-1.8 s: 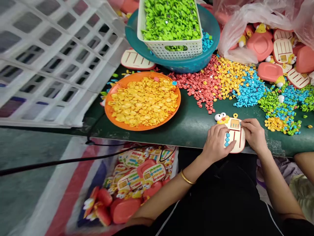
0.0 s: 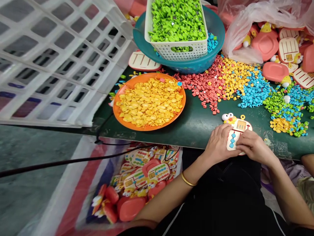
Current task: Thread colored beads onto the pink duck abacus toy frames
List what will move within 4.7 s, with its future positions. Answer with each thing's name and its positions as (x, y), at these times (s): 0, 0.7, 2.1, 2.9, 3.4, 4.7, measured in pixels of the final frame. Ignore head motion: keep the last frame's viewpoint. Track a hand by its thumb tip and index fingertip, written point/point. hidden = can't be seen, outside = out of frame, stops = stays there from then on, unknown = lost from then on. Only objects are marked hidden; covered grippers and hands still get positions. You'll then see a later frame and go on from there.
left hand: (241, 152)/(234, 127) (240, 153)/(234, 127) (242, 153)/(234, 125) (242, 158)/(236, 124) (242, 157)/(235, 124) (242, 161)/(241, 131)
right hand: (238, 144)/(236, 146) (239, 133)/(239, 133) (237, 131)/(234, 132) (234, 136)/(232, 134) (240, 130)/(238, 132) (244, 112)/(240, 110)

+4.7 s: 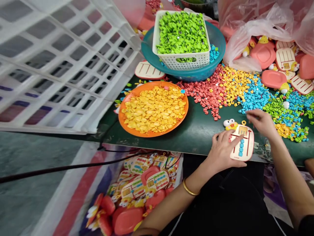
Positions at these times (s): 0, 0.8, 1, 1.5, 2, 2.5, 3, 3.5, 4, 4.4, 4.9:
left hand: (245, 167)/(243, 136) (245, 163)/(246, 141) (245, 162)/(246, 140) (246, 162)/(246, 141) (245, 162)/(245, 142) (246, 161)/(244, 140) (247, 161)/(241, 136) (246, 160)/(239, 138) (246, 158)/(240, 132) (245, 160)/(239, 140) (246, 159)/(239, 134)
right hand: (245, 117)/(241, 115) (235, 107)/(234, 109) (244, 111)/(241, 111) (250, 132)/(247, 132) (245, 132)/(238, 133) (240, 110)/(235, 111) (248, 131)/(244, 133) (234, 111)/(231, 110) (252, 128)/(248, 128) (242, 126)/(235, 125) (231, 103)/(225, 101)

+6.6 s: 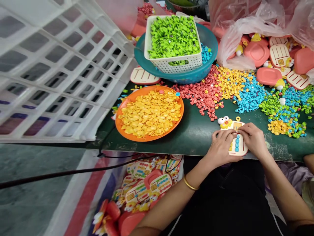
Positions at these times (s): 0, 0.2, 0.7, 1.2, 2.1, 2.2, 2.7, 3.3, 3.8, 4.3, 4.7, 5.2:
left hand: (241, 158)/(238, 135) (241, 158)/(238, 134) (241, 157)/(235, 139) (241, 154)/(235, 130) (246, 154)/(241, 127) (245, 154)/(241, 127) (244, 152)/(243, 131) (209, 116)/(209, 110) (186, 92)/(174, 80) (243, 144)/(241, 124) (244, 146)/(241, 124) (245, 147)/(243, 123)
right hand: (241, 130)/(237, 132) (244, 131)/(241, 131) (239, 131)/(234, 130) (244, 130)/(238, 129) (248, 122)/(246, 122) (245, 123)/(241, 123) (254, 118)/(251, 117) (259, 117)/(257, 115) (259, 114)/(256, 113) (245, 127)/(241, 127) (242, 127)/(236, 124) (254, 122)/(247, 117)

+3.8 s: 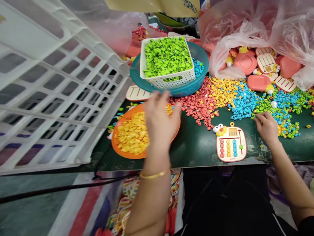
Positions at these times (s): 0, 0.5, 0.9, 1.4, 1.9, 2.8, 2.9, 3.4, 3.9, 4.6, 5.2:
pink duck abacus toy frame: (231, 143) (233, 142) (232, 141) (232, 141) (232, 140) (231, 141) (231, 141) (231, 144) (231, 144) (230, 145) (210, 157)
left hand: (183, 107)/(170, 97) (242, 150)/(238, 131) (243, 152)/(238, 131) (244, 153)/(240, 130) (244, 152)/(238, 128) (249, 147)/(250, 154) (248, 149)/(246, 159) (231, 140)/(223, 132) (224, 142)/(219, 130) (223, 147)/(222, 137) (206, 162)/(200, 145)
right hand: (254, 119)/(252, 118) (242, 133)/(238, 133) (240, 134)/(234, 132) (250, 128)/(243, 123) (241, 130)/(236, 129) (250, 151)/(247, 151) (248, 154)/(247, 151) (246, 138)/(241, 135) (243, 136)/(239, 138) (238, 134)/(236, 134) (226, 139)/(218, 134)

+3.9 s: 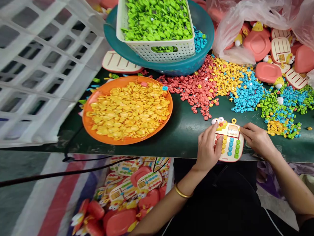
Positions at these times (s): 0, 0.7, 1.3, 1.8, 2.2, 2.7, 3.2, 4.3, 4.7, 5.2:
pink duck abacus toy frame: (228, 140) (228, 141) (205, 154) hidden hidden hidden hidden hidden hidden hidden
pink duck abacus toy frame: (269, 73) (269, 73) (269, 73) (269, 67) (232, 163) (223, 149) (228, 142) stops
left hand: (221, 137)/(218, 122) (219, 141)/(220, 132) (199, 159)/(193, 137) (190, 179)/(198, 163) (229, 164)/(226, 134) (222, 156)/(214, 136) (231, 156)/(231, 136) (231, 155)/(225, 135) (231, 155)/(230, 139) (230, 155)/(230, 139)
right hand: (242, 132)/(237, 133) (237, 130)/(234, 129) (225, 136)/(216, 128) (277, 74)/(272, 67) (226, 145)/(218, 148) (217, 110)/(214, 107) (239, 130)/(238, 130) (231, 118)/(227, 116) (242, 136)/(233, 132) (233, 135)/(230, 136)

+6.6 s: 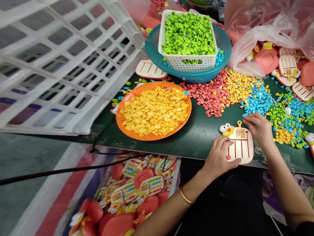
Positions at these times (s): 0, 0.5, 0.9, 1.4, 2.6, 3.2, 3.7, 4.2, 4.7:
left hand: (240, 159)/(234, 144) (242, 159)/(232, 150) (241, 160)/(233, 149) (242, 157)/(234, 142) (242, 158)/(239, 139) (242, 157)/(235, 138) (243, 156)/(235, 138) (242, 156)/(245, 140) (239, 152)/(248, 139)
right hand: (242, 121)/(238, 120) (248, 143)/(240, 142) (220, 114)/(218, 115) (253, 132)/(248, 131) (234, 108)/(230, 108) (243, 118)/(239, 115) (249, 140)/(241, 138) (223, 112)/(220, 114) (235, 117)/(233, 115)

